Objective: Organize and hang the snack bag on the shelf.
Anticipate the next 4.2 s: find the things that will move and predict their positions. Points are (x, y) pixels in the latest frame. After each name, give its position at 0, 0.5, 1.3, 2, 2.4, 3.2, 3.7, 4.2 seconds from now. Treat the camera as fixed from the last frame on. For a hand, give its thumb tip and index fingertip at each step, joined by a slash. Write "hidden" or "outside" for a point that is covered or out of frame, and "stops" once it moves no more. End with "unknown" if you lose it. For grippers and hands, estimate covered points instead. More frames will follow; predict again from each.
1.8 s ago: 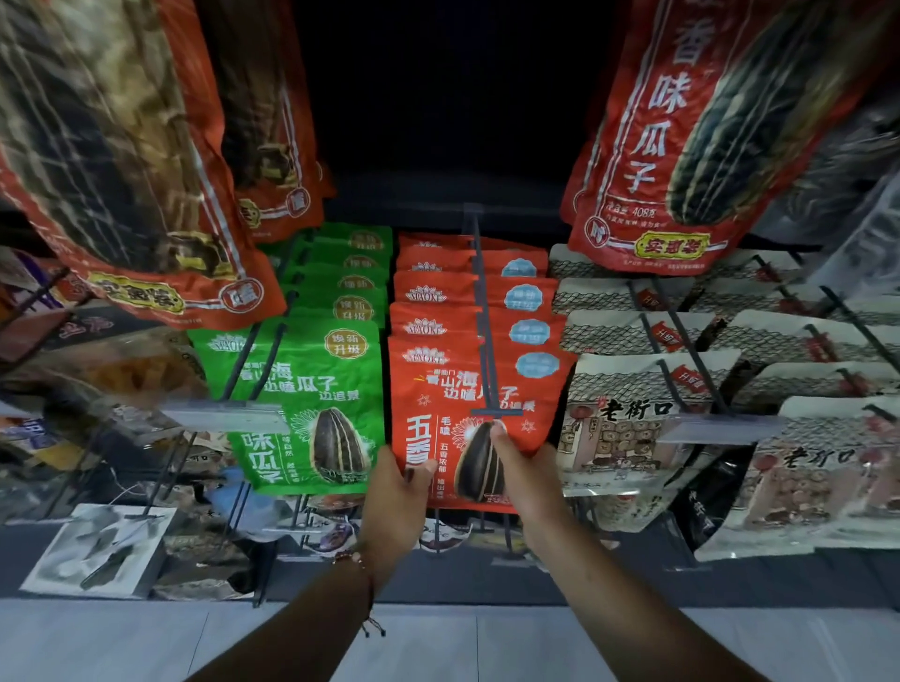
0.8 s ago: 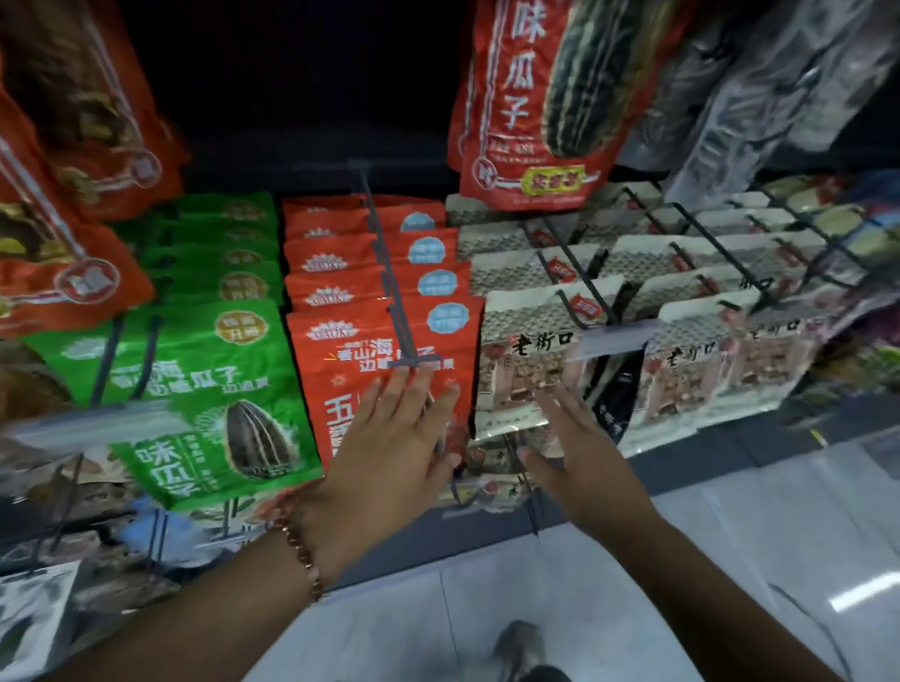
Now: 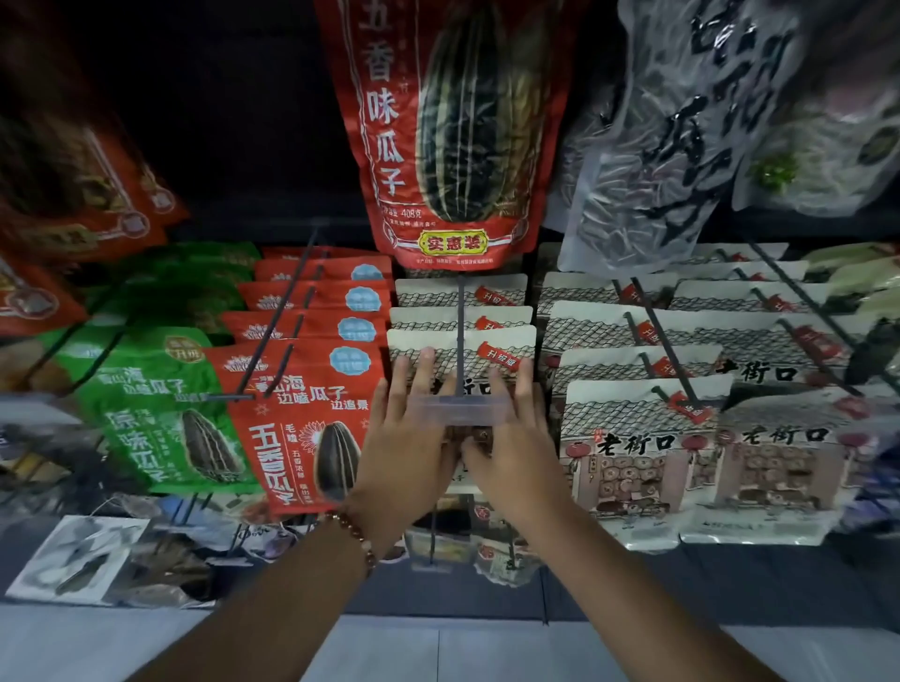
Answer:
white Laojiekou snack bag: (636, 461) (636, 461) (623, 442) (635, 455) (632, 455) stops
white Laojiekou snack bag: (778, 464) (778, 464) (778, 464) (778, 464) (778, 464) (778, 464) (754, 449) (737, 449)
left hand: (447, 440)/(449, 379) (455, 518)/(455, 444) (602, 506)/(609, 401) (635, 450)/(549, 398) (628, 450)/(565, 413) (671, 553)/(663, 517) (831, 442)/(815, 372) (795, 444)/(768, 414)
right hand: (462, 435)/(495, 361) (554, 552)/(562, 473) (659, 456)/(672, 384) (660, 431)/(666, 415) (668, 423)/(666, 413) (785, 510)/(787, 447) (855, 462)/(843, 389) (844, 424)/(851, 383)

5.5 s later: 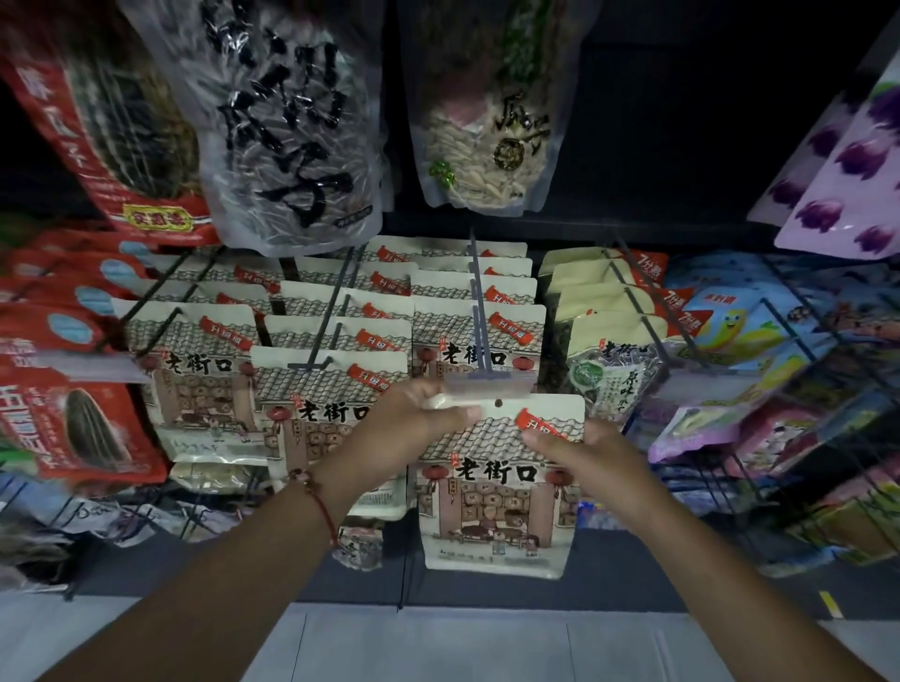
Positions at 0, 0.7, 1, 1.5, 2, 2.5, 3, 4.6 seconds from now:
white Laojiekou snack bag: (496, 485) (478, 432) (477, 421) (476, 414) stops
left hand: (481, 412)/(476, 397) (459, 366)/(464, 363) (459, 335)/(454, 343) (445, 350)/(450, 305) (467, 461)/(478, 385) (461, 501)/(478, 411) (465, 490)/(481, 413) (595, 404)/(562, 362)
right hand: (530, 429)/(550, 431) (502, 379)/(505, 366) (495, 341)/(505, 339) (515, 361)/(529, 370) (495, 443)/(517, 384) (497, 443)/(509, 421) (506, 450)/(514, 421) (634, 362)/(644, 361)

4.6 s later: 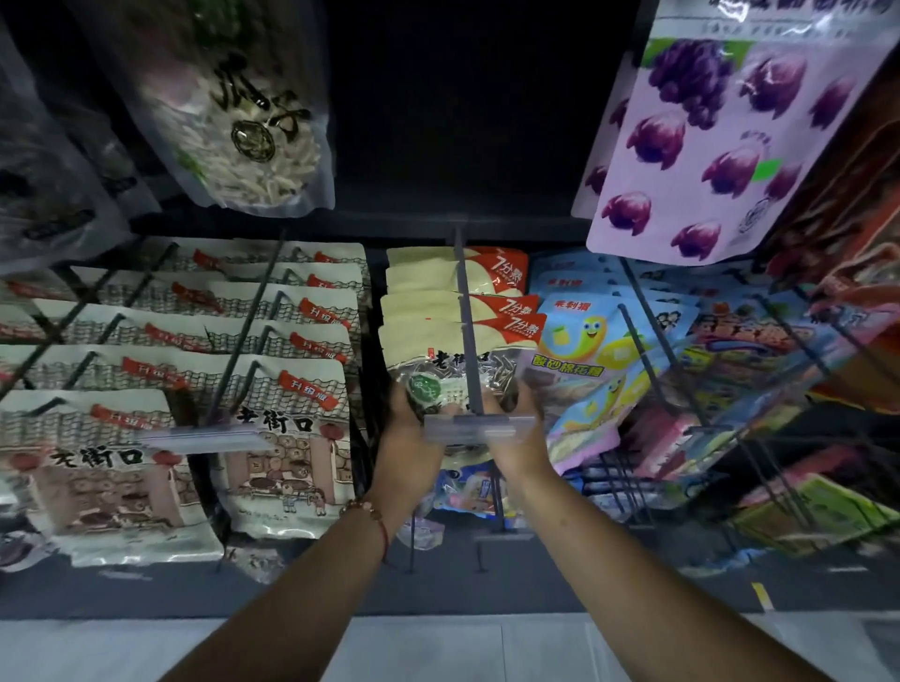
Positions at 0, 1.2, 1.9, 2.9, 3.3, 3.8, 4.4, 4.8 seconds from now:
blue lucky candy bag: (731, 366) (731, 366) (731, 366) (735, 400) (705, 361) (695, 363) (711, 359) (711, 359)
left hand: (442, 427)/(410, 379) (628, 452)/(626, 377) (588, 456)/(593, 383) (750, 465)/(774, 404) (703, 424)/(722, 361) (659, 445)/(688, 376) (577, 519)/(564, 452) (510, 584)/(504, 503)
right hand: (475, 381)/(505, 375) (644, 450)/(685, 367) (648, 447)/(658, 380) (804, 440)/(845, 373) (798, 378)/(822, 348) (776, 356)/(772, 348) (716, 519)/(753, 455) (669, 583)/(707, 496)

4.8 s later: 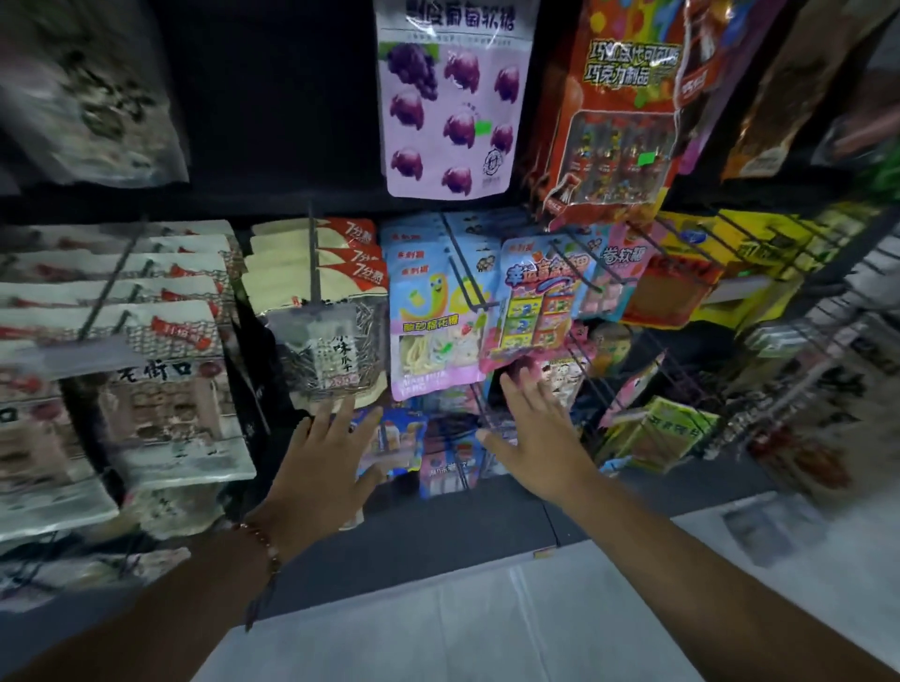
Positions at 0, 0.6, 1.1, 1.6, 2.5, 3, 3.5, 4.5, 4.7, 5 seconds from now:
purple candy pouch: hidden hidden (339, 515) (339, 515) (334, 488) stops
beige bag of pale sunflower seeds: hidden (173, 500) (173, 500) (173, 500) (173, 500) (173, 500) (173, 500) (164, 476) (173, 466) (179, 467)
left hand: (379, 467)/(372, 410) (358, 523)/(360, 483) (369, 440)/(370, 411) (335, 578)/(343, 557) (328, 503)/(317, 478) (322, 521)/(302, 502) (247, 599)/(246, 561) (169, 520)/(107, 498) (162, 513)/(126, 478) (121, 604)/(118, 566)
right hand: (480, 424)/(506, 365) (403, 520)/(412, 473) (390, 443)/(396, 411) (374, 571)/(367, 541) (336, 501)/(347, 476) (335, 520)/(343, 497) (266, 619)/(254, 574) (183, 496)/(214, 461) (182, 496)/(196, 480) (162, 591)/(176, 544)

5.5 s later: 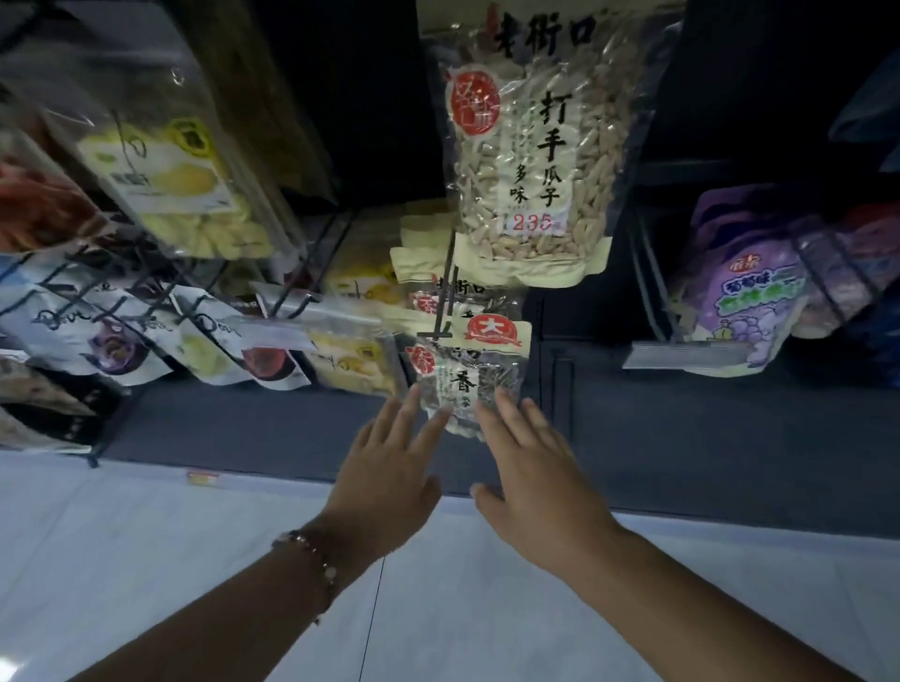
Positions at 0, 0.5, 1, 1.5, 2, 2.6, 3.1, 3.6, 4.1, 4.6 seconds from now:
beige bag of dark sunflower seeds: (464, 373) (461, 340) (456, 341) (471, 342) stops
clear bag of dried mango: (349, 352) (349, 352) (349, 352) (349, 352) (349, 352) (356, 339) (356, 306) (354, 307) (360, 316) (360, 316)
left hand: (441, 466)/(447, 393) (445, 389)/(455, 333) (339, 448)/(357, 386) (183, 548)/(182, 457) (248, 472)/(247, 402) (342, 382)/(338, 335) (335, 347)/(327, 314) (334, 356)/(337, 327) (165, 447)/(171, 379) (157, 438)/(146, 369)
right hand: (471, 468)/(477, 383) (461, 392)/(472, 330) (439, 419)/(453, 355) (227, 546)/(286, 456) (278, 479)/(318, 408) (353, 378)/(363, 323) (361, 349)/(388, 311) (356, 335)/(361, 314) (229, 506)/(252, 423) (156, 442)/(181, 370)

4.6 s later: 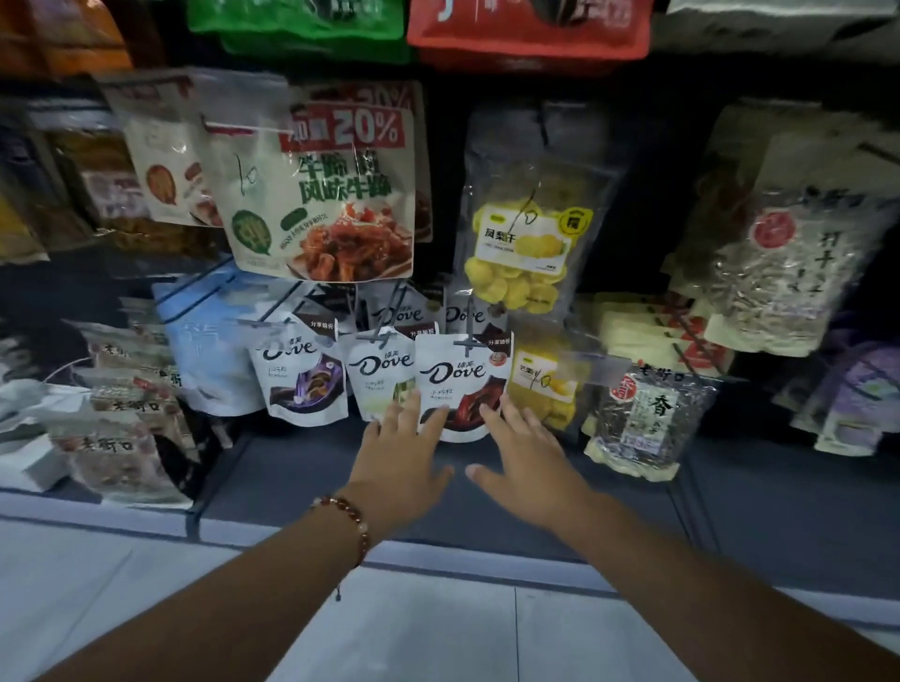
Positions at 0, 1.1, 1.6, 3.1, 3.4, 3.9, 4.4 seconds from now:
white and red Dove pouch: (461, 382) (469, 335) stops
white and green Dove pouch: (382, 373) (382, 373) (382, 373) (393, 347) (393, 333) (400, 331) (382, 333)
left hand: (452, 459)/(444, 393) (467, 370)/(465, 332) (475, 376)/(454, 342) (387, 378)/(387, 334) (394, 369)/(387, 318) (401, 373)/(386, 332) (364, 421)/(375, 382)
right hand: (467, 460)/(482, 396) (472, 366)/(492, 329) (481, 367)/(488, 347) (395, 383)/(399, 336) (402, 359)/(408, 319) (408, 359)/(417, 342) (398, 416)/(406, 358)

